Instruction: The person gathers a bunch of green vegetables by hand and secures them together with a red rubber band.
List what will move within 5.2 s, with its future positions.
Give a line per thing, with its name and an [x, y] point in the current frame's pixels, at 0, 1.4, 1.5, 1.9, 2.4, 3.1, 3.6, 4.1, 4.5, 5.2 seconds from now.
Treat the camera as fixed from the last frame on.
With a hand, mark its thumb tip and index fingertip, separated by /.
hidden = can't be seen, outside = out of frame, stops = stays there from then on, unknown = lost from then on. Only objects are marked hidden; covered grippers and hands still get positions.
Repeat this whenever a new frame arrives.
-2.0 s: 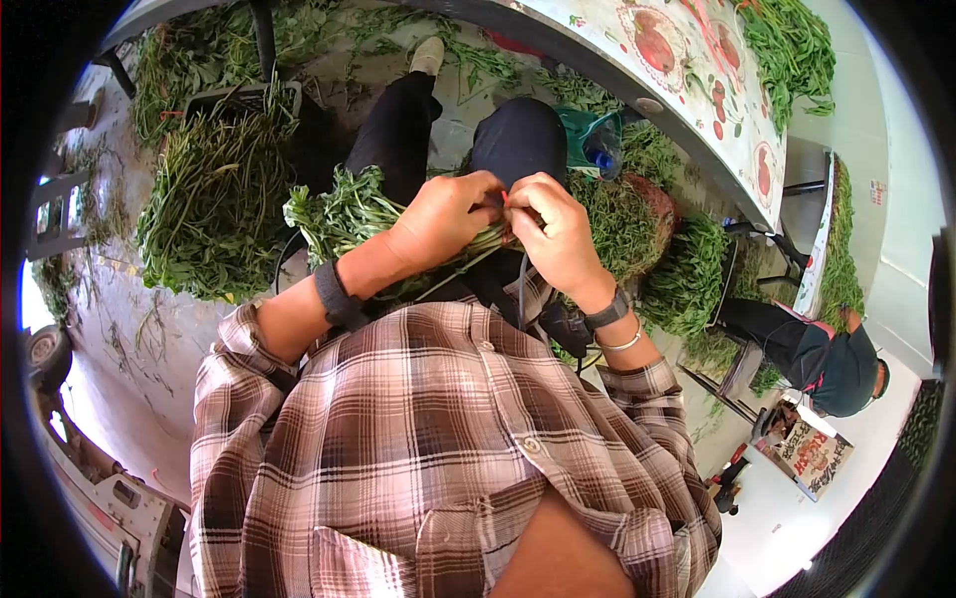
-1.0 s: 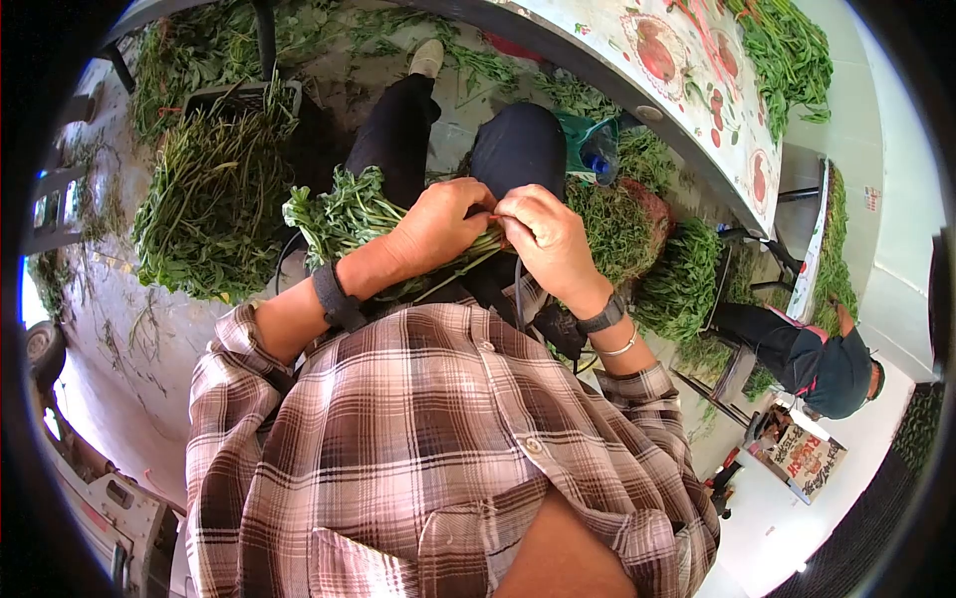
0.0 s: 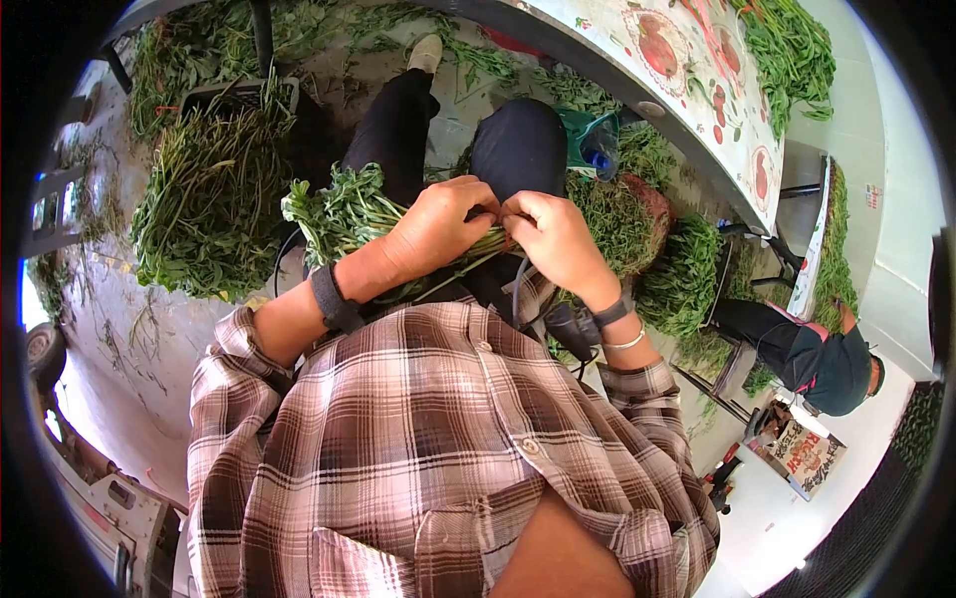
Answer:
left hand: [487, 218]/[490, 209] [490, 227]/[488, 215] [488, 229]/[486, 215] [490, 224]/[490, 211] [479, 222]/[477, 210] [483, 225]/[476, 214] [481, 222]/[480, 206] [471, 214]/[468, 207] [485, 219]/[483, 214] [492, 209]/[479, 209]

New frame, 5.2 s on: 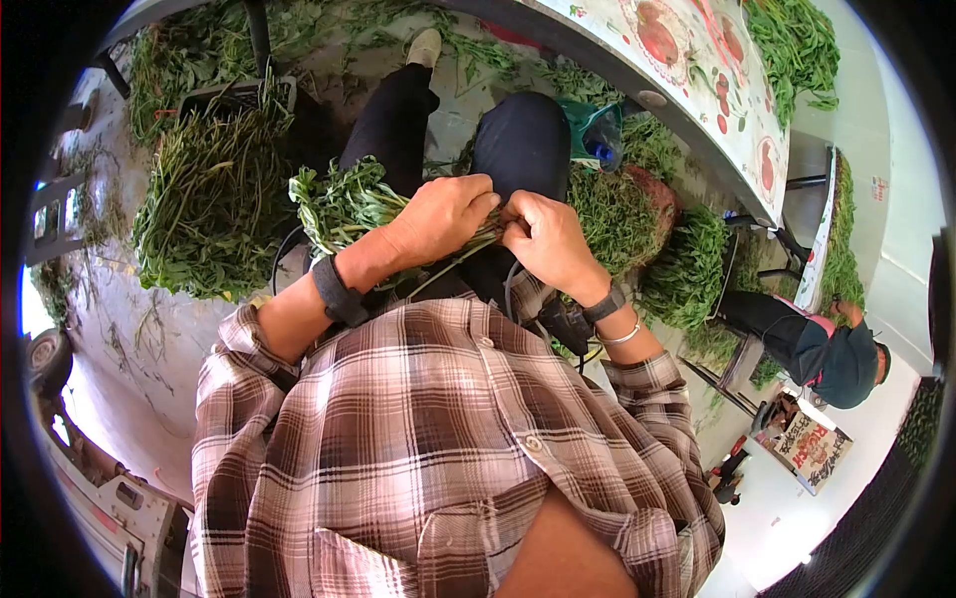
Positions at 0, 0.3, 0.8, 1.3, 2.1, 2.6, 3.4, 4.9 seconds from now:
left hand: [491, 203]/[477, 203] [489, 201]/[476, 201] [492, 217]/[492, 204] [491, 212]/[489, 208] [496, 213]/[495, 210] [494, 211]/[498, 205] [489, 208]/[495, 204] [488, 207]/[489, 204]

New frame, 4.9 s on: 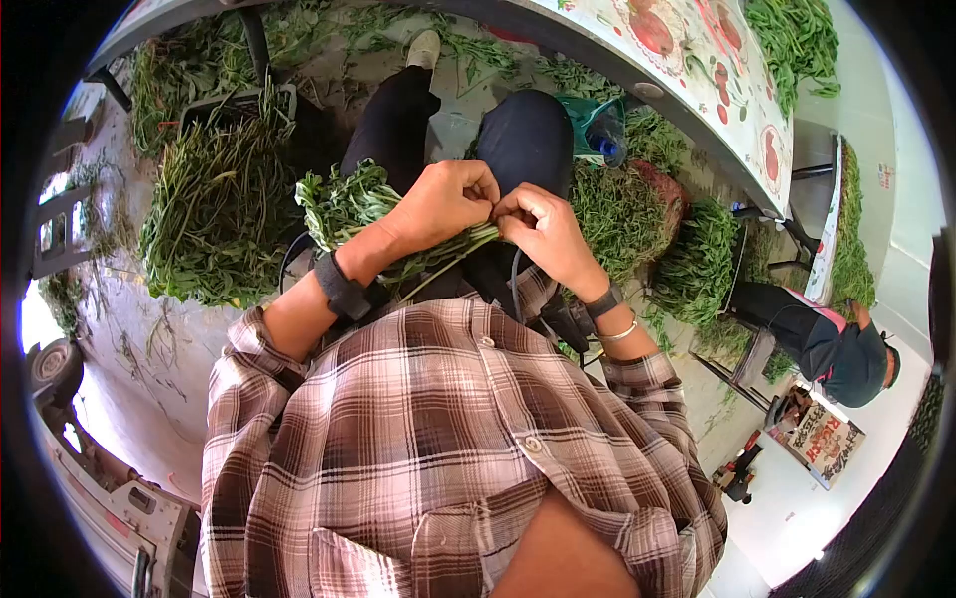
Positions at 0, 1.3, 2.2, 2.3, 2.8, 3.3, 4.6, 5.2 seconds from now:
bunch of leafy green vegetables: [396, 226] [398, 228] [404, 235] [404, 235] [406, 236] [402, 233] [414, 213] [410, 216]
right hand: [504, 224]/[502, 218] [509, 219]/[503, 215] [505, 227]/[498, 222] [504, 231]/[497, 226] [502, 237]/[496, 233] [509, 229]/[502, 224] [503, 204]/[495, 203] [503, 205]/[499, 204]

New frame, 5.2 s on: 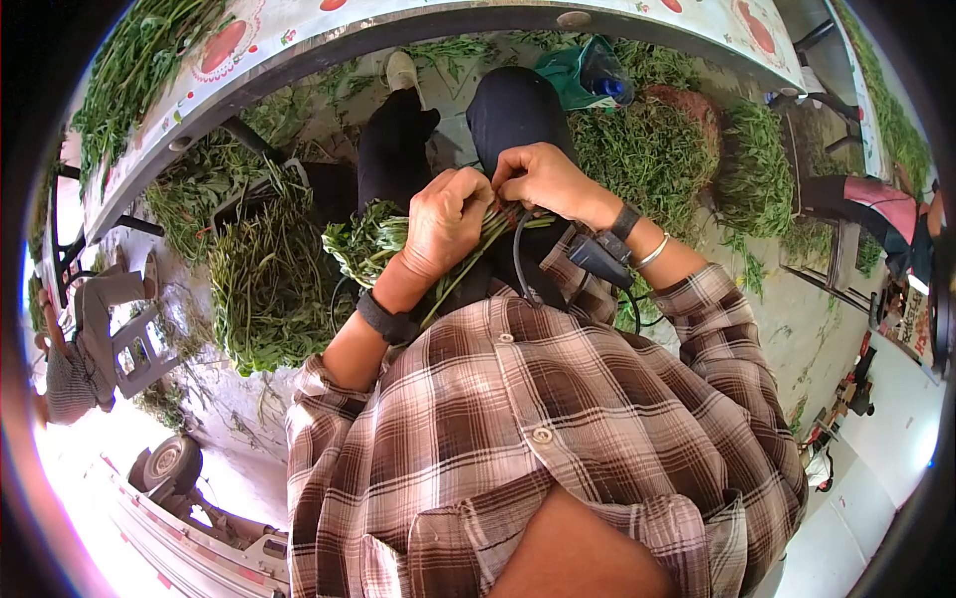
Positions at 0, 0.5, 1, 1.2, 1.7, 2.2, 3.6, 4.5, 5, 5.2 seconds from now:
left hand: [482, 195]/[479, 193] [479, 191]/[465, 187] [481, 190]/[466, 185] [483, 196]/[470, 184] [479, 193]/[475, 180] [481, 189]/[475, 180] [479, 191]/[478, 188] [487, 188]/[488, 187] [499, 190]/[500, 189] [495, 190]/[496, 189]
right hand: [502, 194]/[499, 194] [502, 190]/[496, 189] [494, 196]/[491, 193] [499, 196]/[498, 196] [501, 187]/[492, 187] [497, 193]/[492, 195] [510, 199]/[496, 190] [524, 200]/[520, 190] [527, 195]/[525, 189] [531, 201]/[530, 196]

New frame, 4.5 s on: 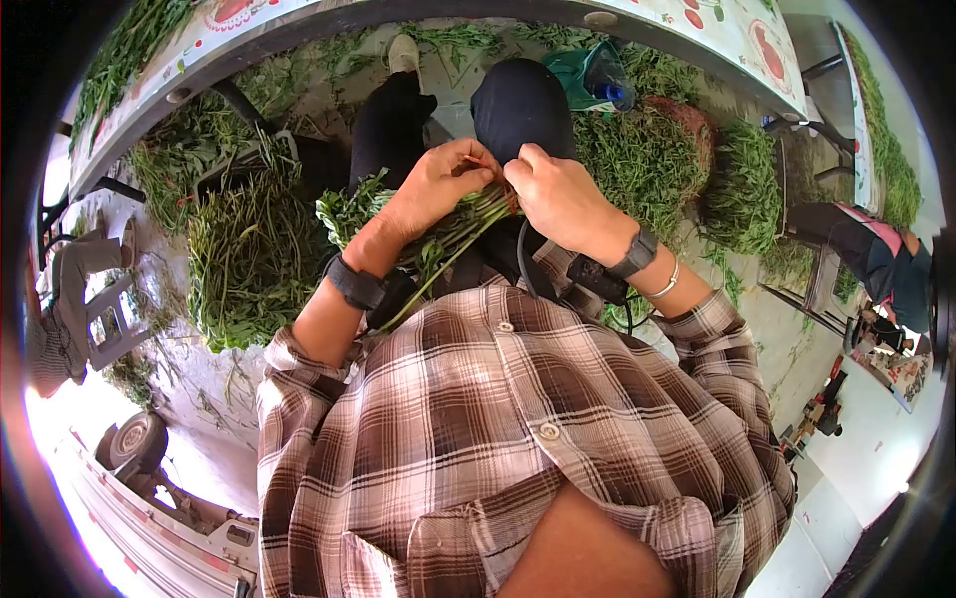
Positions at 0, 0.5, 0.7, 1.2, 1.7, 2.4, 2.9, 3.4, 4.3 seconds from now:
left hand: [490, 174]/[490, 174] [502, 177]/[502, 177] [496, 177]/[497, 177] [502, 179]/[503, 174] [503, 189]/[505, 178] [501, 180]/[501, 181] [500, 185]/[505, 181] [498, 192]/[501, 188] [500, 177]/[503, 172]
right hand: [525, 190]/[522, 180] [528, 186]/[526, 180] [532, 192]/[530, 188] [534, 193]/[527, 176] [517, 185]/[517, 166] [518, 194]/[523, 183] [519, 199]/[520, 196] [520, 182]/[509, 176] [511, 180]/[501, 172]

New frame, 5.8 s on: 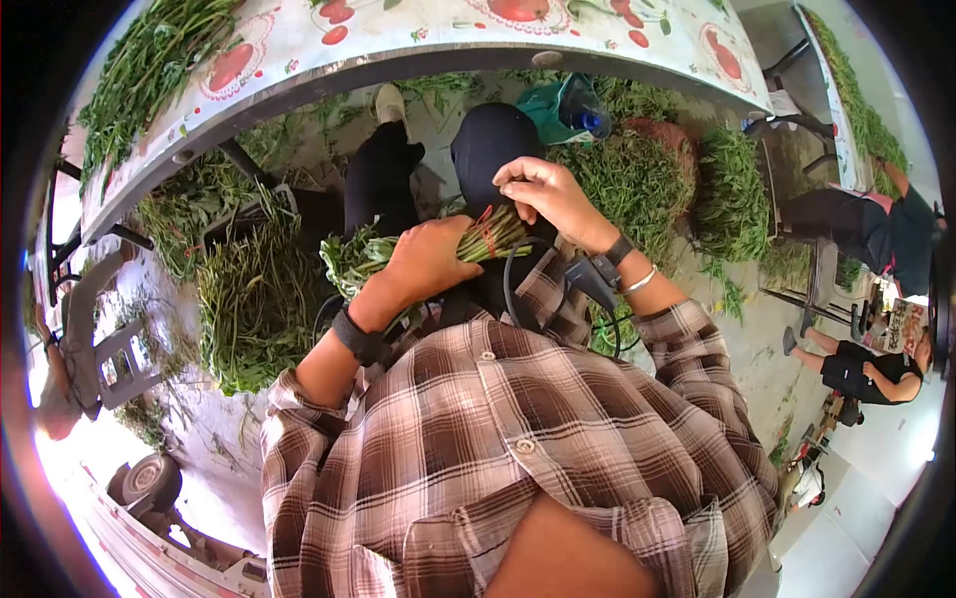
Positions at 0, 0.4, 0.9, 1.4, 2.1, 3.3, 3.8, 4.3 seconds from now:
bunch of leafy green vegetables: [426, 254] [437, 185] [418, 138] [423, 175] [447, 216] [442, 222] [411, 198] [401, 197]
red rubber band: [488, 235] [440, 163] [408, 94] [413, 143] [456, 191] [458, 192] [416, 164] [422, 169]
left hand: [476, 270]/[470, 230] [459, 204]/[437, 157] [465, 113]/[415, 69] [472, 149]/[468, 124] [513, 231]/[501, 165] [521, 214]/[497, 180] [474, 158]/[451, 123] [460, 157]/[418, 115]
right hand: [508, 188]/[500, 186] [589, 124]/[571, 123] [456, 214]/[460, 80] [455, 219]/[447, 147] [483, 128]/[469, 88] [460, 90]/[402, 68] [435, 119]/[427, 75] [424, 122]/[403, 94]

